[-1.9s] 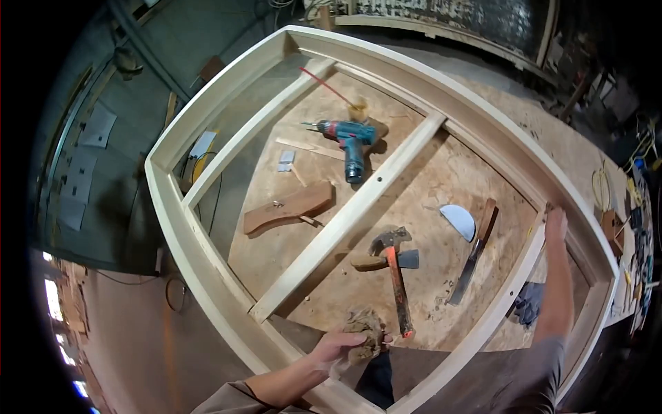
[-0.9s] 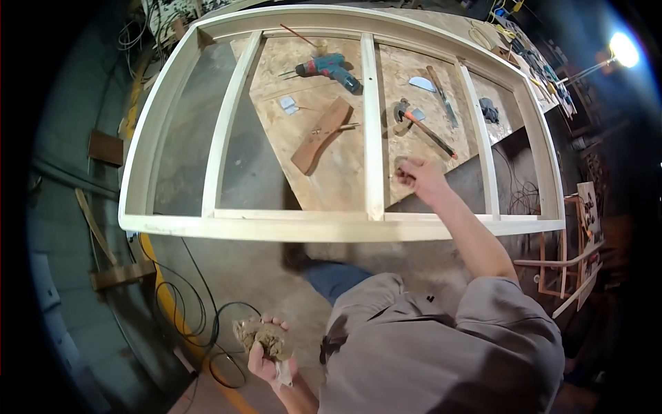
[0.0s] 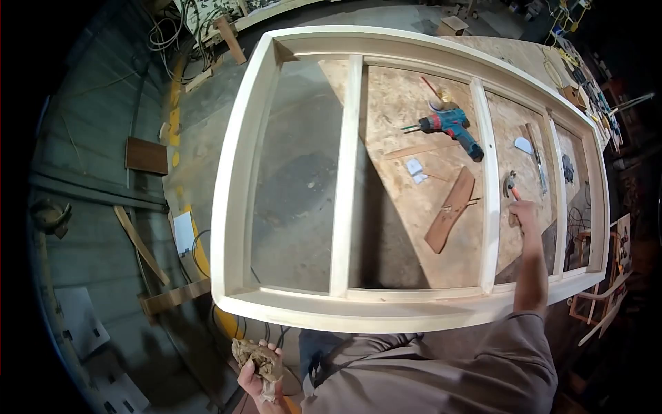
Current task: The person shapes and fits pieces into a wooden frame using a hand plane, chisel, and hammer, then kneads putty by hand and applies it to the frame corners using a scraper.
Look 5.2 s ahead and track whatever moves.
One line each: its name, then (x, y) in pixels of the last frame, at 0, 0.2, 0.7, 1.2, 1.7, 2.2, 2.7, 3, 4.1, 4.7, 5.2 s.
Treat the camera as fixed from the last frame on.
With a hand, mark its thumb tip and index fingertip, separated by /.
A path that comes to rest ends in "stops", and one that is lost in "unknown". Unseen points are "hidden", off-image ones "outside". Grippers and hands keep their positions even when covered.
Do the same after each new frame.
lump of brown putty in plastic wrap: (259, 360) (206, 327) (131, 221) (158, 125) (207, 39) outside outside outside (263, 7) (270, 7) (263, 4)
wooden-handled metal scraper: (512, 208) (507, 206) (228, 196) (177, 128) (220, 42) (265, 2) (287, 5) (290, 2) (274, 13) (279, 14) (274, 10)
left hand: (250, 362)/(251, 340) (198, 329)/(203, 310) (125, 222)/(141, 206) (151, 122)/(167, 116) (203, 35)/(217, 34) outside outside outside (267, 2)/(277, 7) (274, 3)/(282, 5) outside/(276, 2)
right hand: (510, 206)/(510, 208) (509, 203)/(508, 204) (213, 188)/(217, 181) (244, 105)/(248, 103) (358, 50)/(360, 53) (357, 57)/(360, 57) (365, 66)/(369, 66) (367, 62)/(368, 62) (354, 53)/(360, 52) (353, 51)/(365, 49) (351, 57)/(364, 50)

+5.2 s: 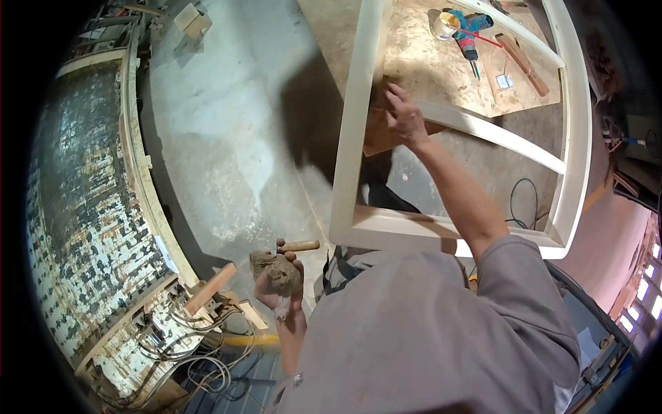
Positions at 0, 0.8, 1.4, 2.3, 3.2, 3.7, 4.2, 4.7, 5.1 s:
lump of brown putty in plastic wrap: (277, 272) (281, 252) (301, 230) (365, 208) (344, 224) stops
wooden-handled metal scraper: (284, 247) (294, 228) (315, 205) (389, 188) (376, 89) (393, 96) (386, 91) (376, 97) (398, 95)
left hand: (265, 271)/(266, 247) (267, 247)/(273, 224) (285, 231)/(294, 205) (372, 223)/(381, 192) (362, 218)/(345, 208) (361, 217)/(345, 206) (362, 217)/(346, 207) (362, 216)/(348, 208) (365, 218)/(352, 211)
right hand: (388, 113)/(380, 92) (386, 99)/(390, 91) (380, 88)/(386, 82) (395, 204)/(377, 179) (381, 91)/(384, 92) (413, 96)/(387, 98) (404, 95)/(374, 92) (386, 98)/(381, 98) (408, 106)/(390, 96)

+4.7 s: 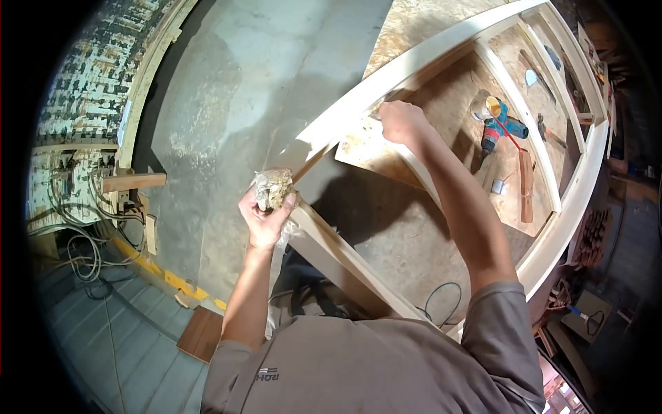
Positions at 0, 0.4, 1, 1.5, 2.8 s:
lump of brown putty in plastic wrap: (272, 189) (275, 192) (275, 193) (278, 193) outside
wooden-handled metal scraper: (383, 115) (402, 126) (392, 132) (402, 144) outside
left hand: (292, 196)/(286, 180) (293, 200)/(287, 185) (295, 199)/(289, 185) (293, 202)/(288, 188) outside
right hand: (391, 121)/(386, 119) (403, 140)/(395, 122) (387, 135)/(394, 145) (405, 150)/(391, 143) outside

